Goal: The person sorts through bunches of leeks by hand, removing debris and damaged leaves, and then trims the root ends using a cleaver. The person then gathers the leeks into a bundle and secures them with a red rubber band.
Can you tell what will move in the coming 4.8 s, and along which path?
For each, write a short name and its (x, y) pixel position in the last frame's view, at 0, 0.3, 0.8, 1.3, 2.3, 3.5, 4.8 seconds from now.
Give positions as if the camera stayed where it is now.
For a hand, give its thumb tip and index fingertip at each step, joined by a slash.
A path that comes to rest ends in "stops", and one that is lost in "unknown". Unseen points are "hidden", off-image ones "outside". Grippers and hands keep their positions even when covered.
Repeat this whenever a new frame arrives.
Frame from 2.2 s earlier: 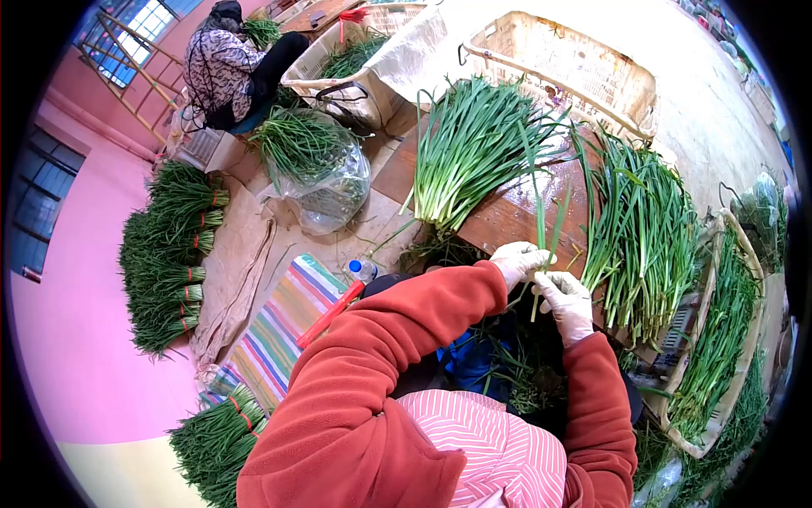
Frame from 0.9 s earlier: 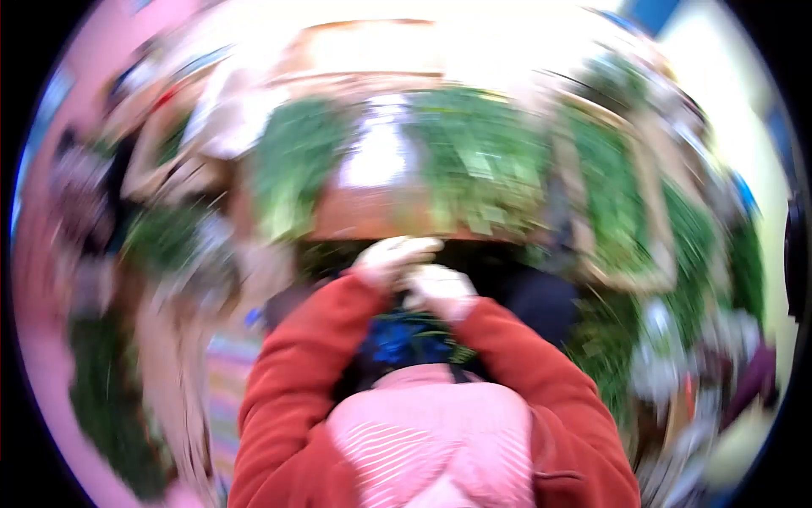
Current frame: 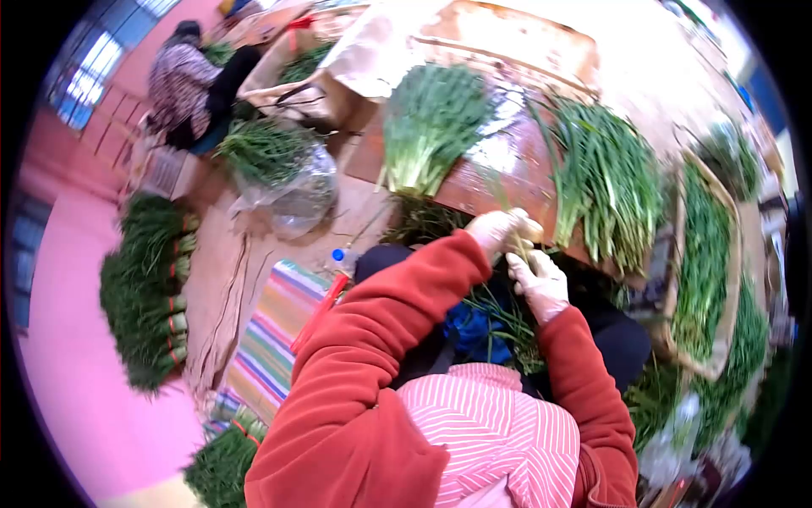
small bunch of green leeks: (507, 210) (514, 192) (478, 167) (491, 173) (517, 197) (491, 173) (494, 174)
left hand: (520, 209)/(529, 226) (533, 223)/(538, 241) (495, 183)/(509, 201) (509, 193)/(518, 194) (534, 224)/(541, 235) (513, 187)/(524, 190) (516, 194)/(526, 200)
right hand: (516, 257)/(515, 259) (517, 263)/(509, 275) (518, 262)/(517, 275) (540, 273)/(551, 278) (524, 251)/(535, 253) (585, 237)/(586, 240) (572, 240)/(575, 244)

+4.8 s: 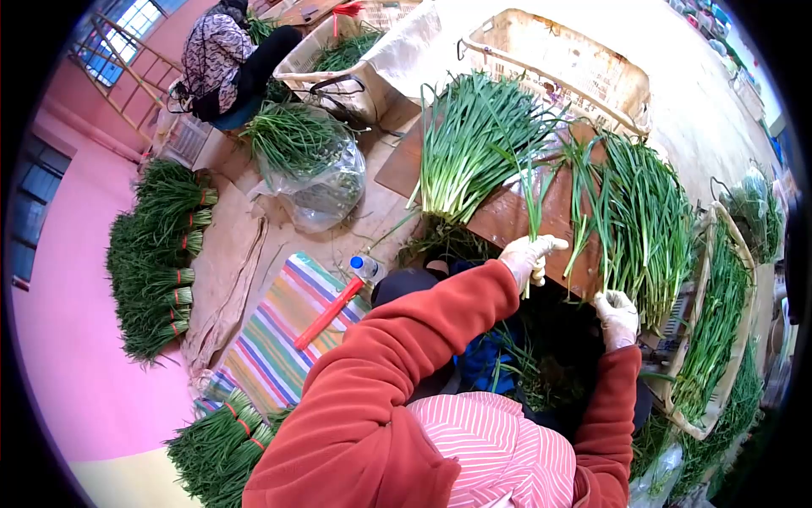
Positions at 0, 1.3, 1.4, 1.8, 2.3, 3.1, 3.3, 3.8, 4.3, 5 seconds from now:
small bunch of green leeks: (534, 213) (549, 232) (548, 226) (550, 230) (540, 223) (577, 285) (576, 297) (594, 313) (607, 308) (587, 331)
left hand: (553, 239)/(562, 246) (561, 260)/(561, 268) (561, 261)/(560, 269) (562, 265)/(560, 274) (562, 255)/(558, 262) (576, 312)/(572, 317) (567, 329)/(564, 335) (576, 322)/(575, 326) (586, 314)/(582, 314) (523, 275)/(527, 274)
right hand: (598, 291)/(599, 294) (543, 297)/(558, 301) (543, 300)/(554, 301) (545, 304)/(557, 302) (559, 316)/(566, 321) (561, 341)/(544, 355) (551, 354)/(534, 365) (565, 375)/(546, 389) (569, 381)/(558, 372) (553, 376)/(532, 394)

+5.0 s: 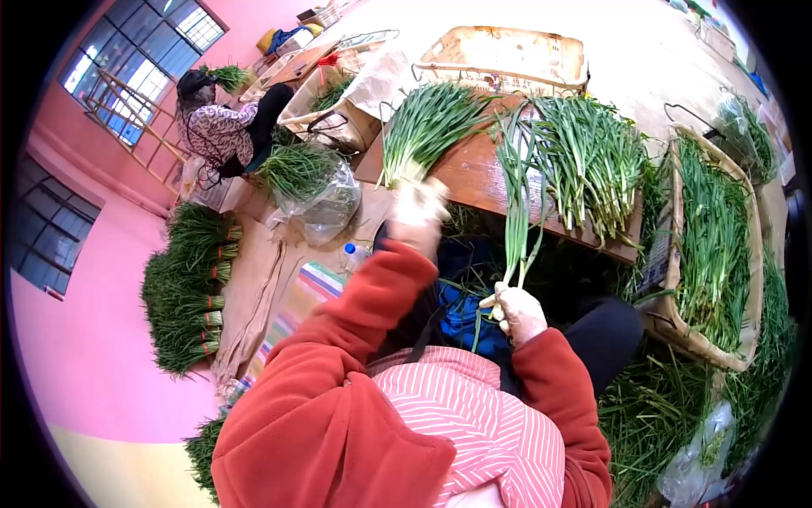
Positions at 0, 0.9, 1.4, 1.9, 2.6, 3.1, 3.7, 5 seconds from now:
small bunch of green leeks: (516, 229) (519, 186) (536, 202) (559, 195) (457, 228) (463, 233) (477, 235) (438, 201)
left hand: (422, 178)/(424, 176) (515, 222)/(514, 235) (525, 221)/(539, 231) (535, 206)/(555, 217) (463, 247)/(486, 255) (467, 261)/(478, 265) (479, 264)/(496, 275) (449, 219)/(471, 219)
right hand: (499, 281)/(483, 303) (490, 294)/(494, 302) (566, 287)/(550, 293) (541, 290)/(554, 285) (526, 246)/(528, 232) (466, 255)/(478, 251) (492, 245)/(500, 249) (515, 305)/(526, 302)

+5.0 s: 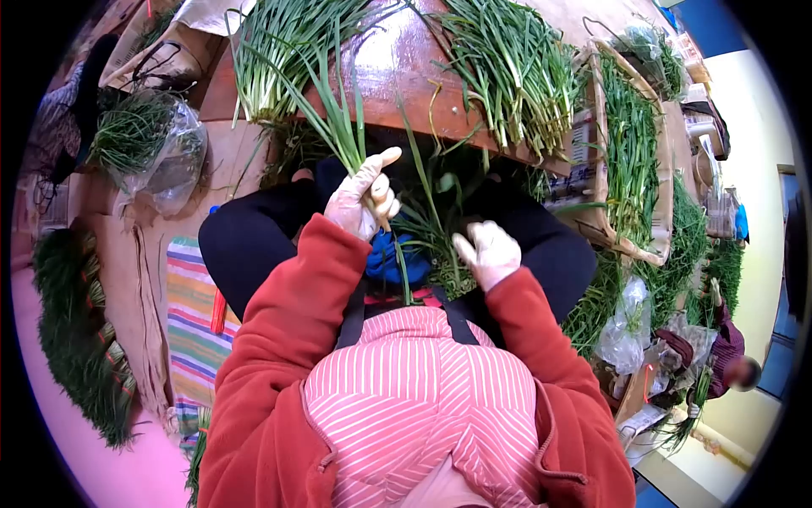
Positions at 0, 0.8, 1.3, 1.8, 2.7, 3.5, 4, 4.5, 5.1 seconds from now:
small bunch of green leeks: (346, 133) (375, 154) (352, 139) (230, 12) hidden hidden hidden hidden hidden
long-leaved green leek: hidden hidden hidden hidden hidden (520, 81) (428, 130) (401, 149) (426, 167)
left hand: (369, 159)/(397, 152) (416, 190)/(438, 198) (379, 181)/(363, 165) (240, 41)/(237, 30) (294, 36)/(265, 21) (416, 142)/(422, 152) (429, 176)/(439, 179) (422, 183)/(429, 184) (439, 216)/(448, 206)
right hand: (459, 244)/(470, 236) (399, 214)/(394, 240) (383, 259)/(395, 257) (400, 241)/(409, 251) (448, 200)/(449, 188) (522, 103)/(524, 116) (412, 251)/(419, 255) (415, 248)/(409, 260) (418, 238)/(415, 227)

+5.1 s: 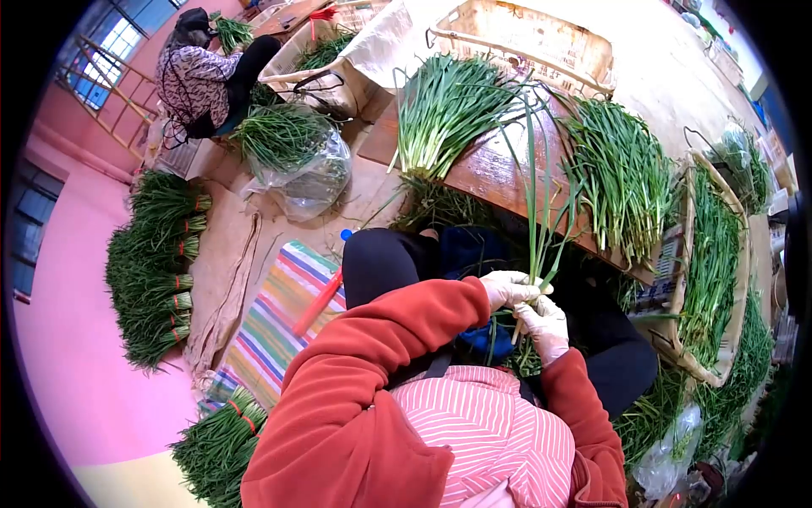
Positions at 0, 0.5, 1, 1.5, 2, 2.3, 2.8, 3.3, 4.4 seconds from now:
long-leaved green leek: (538, 251) (551, 245) (561, 249) (590, 250) (608, 245) (656, 192) (700, 324) (681, 453) hidden
left hand: (538, 292)/(547, 288) (544, 287)/(553, 281) (549, 288)/(558, 282) (583, 288)/(587, 285) (597, 280)/(598, 279) (646, 235)/(647, 235) (682, 363)/(679, 359) (683, 378)/(677, 373) (517, 218)/(524, 223)
right hand: (517, 306)/(517, 298) (537, 302)/(529, 306) (548, 301)/(538, 308) (568, 301)/(559, 305) (576, 296)/(566, 301) (546, 324)/(542, 327) (624, 360)/(613, 349) (650, 440)/(646, 437) (615, 240)/(617, 233)

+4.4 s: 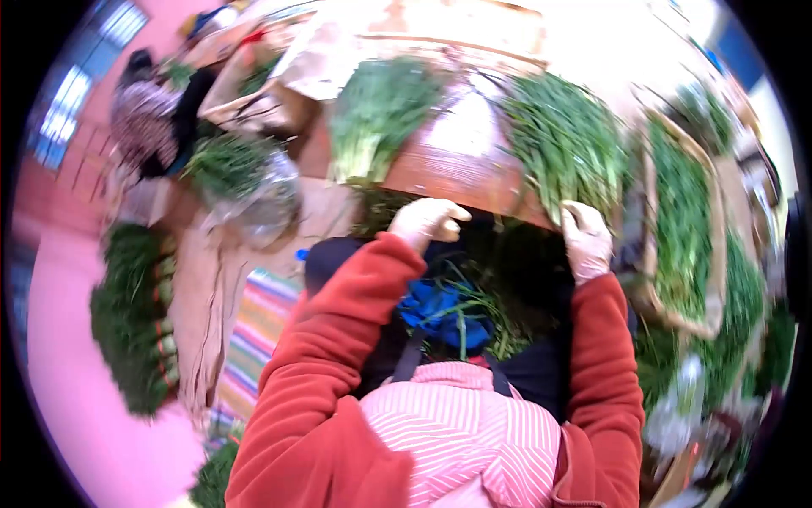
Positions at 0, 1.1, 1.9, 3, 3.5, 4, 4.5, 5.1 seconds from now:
slender green leek: hidden hidden hidden hidden (549, 177) (502, 202) (513, 220) (507, 240)
left hand: (452, 211)/(462, 214) (452, 217)/(464, 227) (451, 231)/(456, 228) (471, 219)/(476, 227) (488, 210)/(496, 219) (470, 198)/(475, 211) (496, 223)/(502, 232) (495, 236)/(504, 247)
right hand: (565, 213)/(567, 206) (496, 211)/(533, 191) (511, 205)/(513, 200) (541, 248)/(549, 251) (538, 199)/(545, 202) (508, 247)/(517, 249) (500, 253)/(488, 274) (498, 281)/(488, 299)

